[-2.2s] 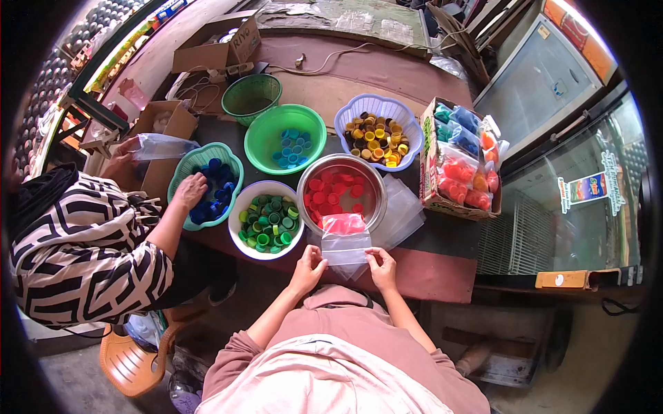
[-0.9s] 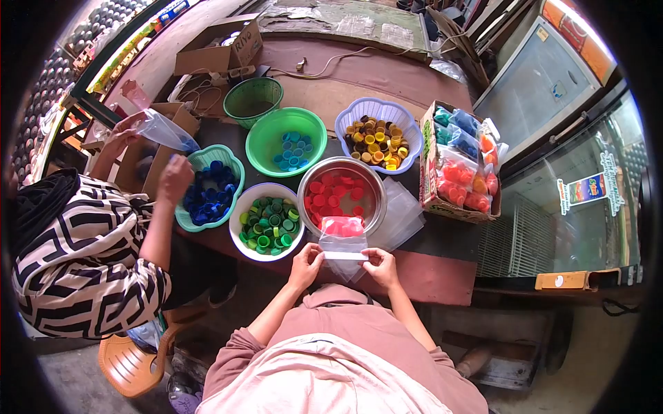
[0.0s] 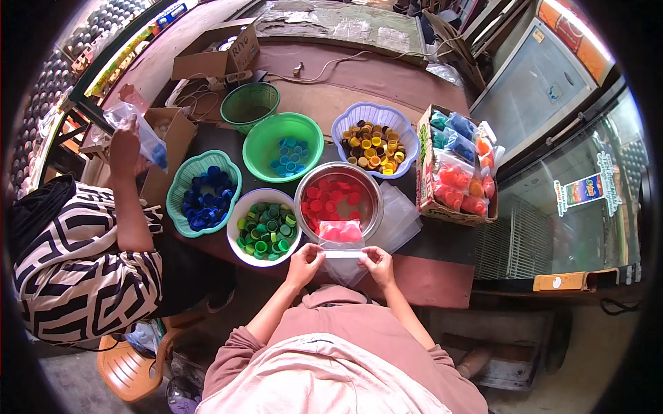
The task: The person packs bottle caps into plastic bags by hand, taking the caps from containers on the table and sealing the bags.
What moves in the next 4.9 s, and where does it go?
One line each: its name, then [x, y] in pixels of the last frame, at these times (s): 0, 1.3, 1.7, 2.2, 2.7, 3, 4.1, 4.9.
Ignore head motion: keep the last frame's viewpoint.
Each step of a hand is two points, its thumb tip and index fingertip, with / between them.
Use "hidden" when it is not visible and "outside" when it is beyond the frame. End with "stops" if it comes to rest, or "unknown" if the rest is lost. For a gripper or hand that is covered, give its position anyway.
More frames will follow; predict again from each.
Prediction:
clear plastic bag of red caps: [341, 238] [347, 231] [350, 234] [475, 192] [480, 180] stops
clear plastic bag: hidden hidden hidden hidden hidden hidden [393, 214] [360, 236]
left hand: [324, 255]/[321, 250] [326, 222]/[324, 224] [329, 218]/[336, 225] [329, 215]/[336, 223] [307, 212]/[313, 213] [312, 198]/[316, 199] outside [316, 257]/[336, 240]
right hand: [361, 254]/[361, 251] [364, 232]/[366, 232] [366, 241]/[367, 225] [486, 208]/[485, 206] [488, 186]/[485, 186] [484, 186]/[483, 191] [405, 233]/[420, 230] [366, 265]/[368, 268]

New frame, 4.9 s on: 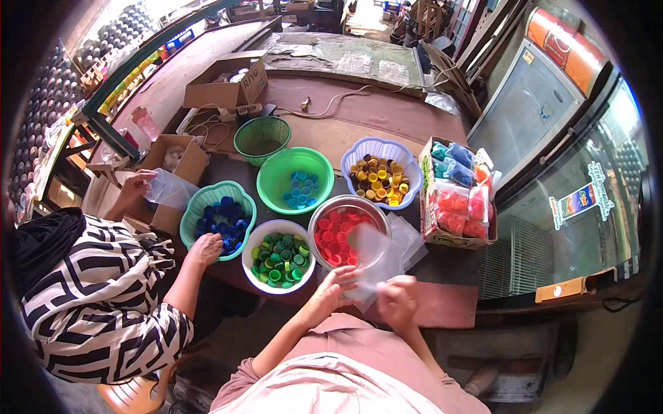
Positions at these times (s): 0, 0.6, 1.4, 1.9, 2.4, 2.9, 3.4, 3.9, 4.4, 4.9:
clear plastic bag: [375, 263] [353, 279] [330, 265] [330, 228] [323, 246] [319, 243] [320, 223] [314, 211] [319, 208] [308, 203]
left hand: [338, 282]/[353, 268] [340, 293]/[336, 278] [315, 276]/[323, 282] [317, 255]/[320, 259] [313, 236]/[327, 236] [308, 231]/[325, 233] [301, 213]/[322, 213] [295, 204]/[316, 197] [311, 223]/[308, 199] [296, 209]/[292, 199]
right hand: [381, 289]/[383, 291] [342, 315]/[355, 289] [342, 285]/[337, 259] [345, 251]/[348, 224] [335, 245]/[336, 214] [327, 226]/[326, 220] [336, 206]/[328, 201] [336, 206]/[334, 188] [336, 216]/[330, 190] [321, 221]/[318, 199]

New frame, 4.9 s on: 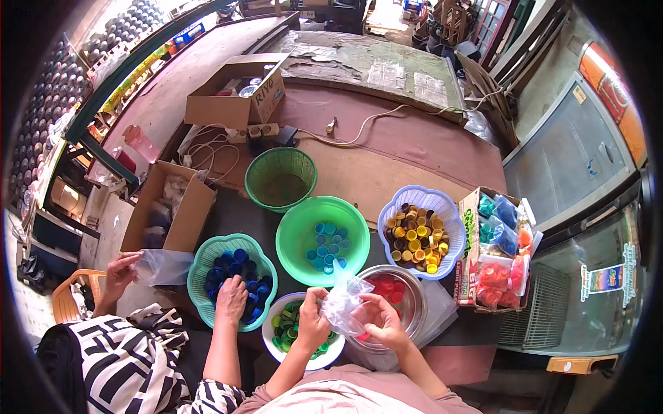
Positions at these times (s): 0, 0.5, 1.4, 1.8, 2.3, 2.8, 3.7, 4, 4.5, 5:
clear plastic bag: [346, 302] [351, 309] [357, 306] [350, 295] [354, 278] [365, 241] [361, 236] [368, 241] [368, 310] [365, 312]
left hand: [330, 305]/[326, 295] [354, 319]/[331, 300] [343, 319]/[340, 304] [346, 317]/[340, 302] [354, 300]/[348, 282] [357, 277]/[357, 259] [370, 278]/[368, 260] [381, 290]/[381, 266] [377, 323]/[381, 280] [370, 326]/[379, 284]
right hand: [362, 328]/[359, 297] [368, 315]/[365, 298] [367, 310]/[380, 293] [366, 322]/[368, 308] [372, 299]/[380, 278] [383, 265]/[382, 246] [379, 269]/[385, 246] [377, 275]/[394, 253] [377, 319]/[367, 304] [372, 324]/[364, 308]

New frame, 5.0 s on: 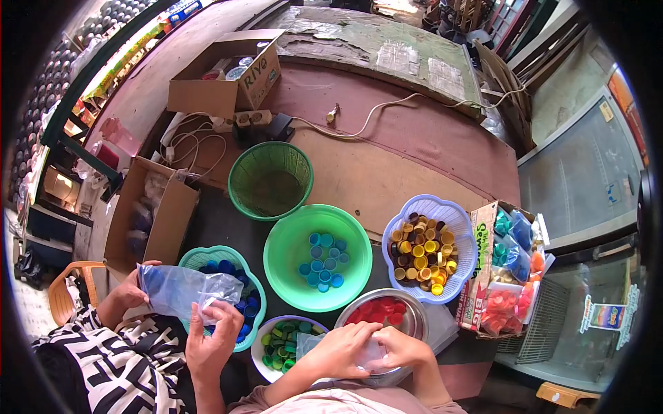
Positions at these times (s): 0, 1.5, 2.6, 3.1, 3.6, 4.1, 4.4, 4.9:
clear plastic bag: [363, 354] [352, 354] [341, 363] [335, 360] [340, 356] [337, 349] [341, 350] [349, 352]
gold bottle cap: hidden hidden hidden hidden hidden [428, 236] [410, 281] hidden
left hand: [367, 369]/[381, 325] [359, 374]/[360, 328] [351, 382]/[341, 331] [348, 379]/[334, 331] [350, 374]/[339, 328] [349, 368]/[335, 323] [354, 369]/[340, 324] [361, 368]/[348, 326]
right hand: [369, 368]/[361, 347] [417, 272]/[420, 268] [435, 278]/[431, 272] [431, 286]/[435, 282] [423, 238]/[428, 223] [431, 236]/[433, 233] [413, 281]/[417, 274] [392, 316]/[394, 305]

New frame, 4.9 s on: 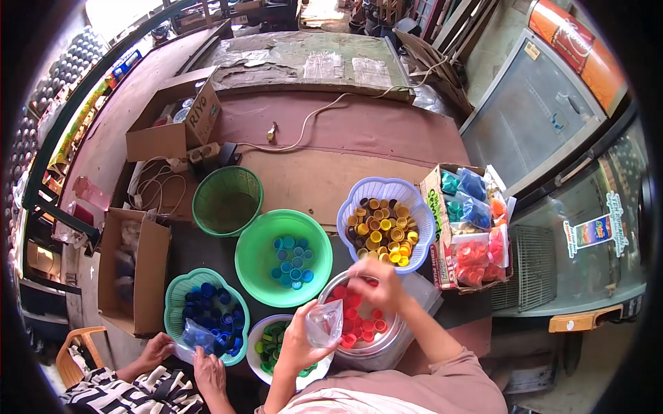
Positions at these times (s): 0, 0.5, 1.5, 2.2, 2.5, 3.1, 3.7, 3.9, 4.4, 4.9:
clear plastic bag: [323, 326] [319, 319] [315, 319] [314, 313] [316, 320] [392, 380] [421, 410] [423, 410] [377, 390] [367, 354]
handful of gold bottle caps: hidden hidden [365, 217] [349, 231] [315, 310] [454, 384] outside hidden hidden hidden
left hand: [341, 340]/[315, 302] [337, 335]/[310, 297] [332, 334]/[307, 297] [330, 327]/[304, 292] [336, 336]/[310, 295] [399, 384]/[390, 368] [428, 402]/outside [433, 403]/outside [395, 383]/[359, 391] [376, 362]/[347, 345]
right hand: [353, 284]/[353, 274] [356, 221]/[359, 209] [361, 220]/[362, 213] [354, 235]/[351, 224] [326, 331]/[312, 321] [447, 385]/[461, 383] outside outside [432, 341]/[433, 332] [389, 236]/[388, 227]

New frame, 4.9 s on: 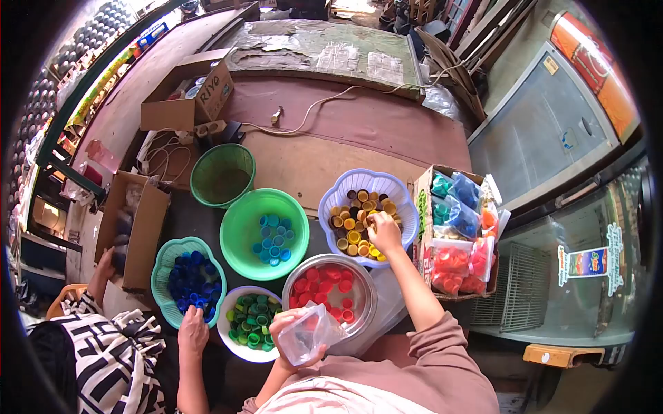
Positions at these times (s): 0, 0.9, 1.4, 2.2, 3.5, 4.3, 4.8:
clear plastic bag: [310, 334] [308, 318] [328, 317] [321, 301] [386, 391] [415, 334] [412, 336]
yellow bottle cap: hidden [376, 227] [366, 280] hidden hidden hidden hidden
left hand: [317, 344]/[292, 321] [325, 327]/[294, 303] [346, 329]/[318, 299] [339, 315]/[312, 284] [390, 393]/[379, 390] [370, 362]/[381, 335] [358, 345]/[361, 327]
right hand: [369, 229]/[370, 219] [370, 233]/[377, 224] [363, 297]/[370, 271] [359, 224]/[362, 220] [394, 411]/[400, 402] [461, 333]/[457, 312] [452, 351]/[455, 329]

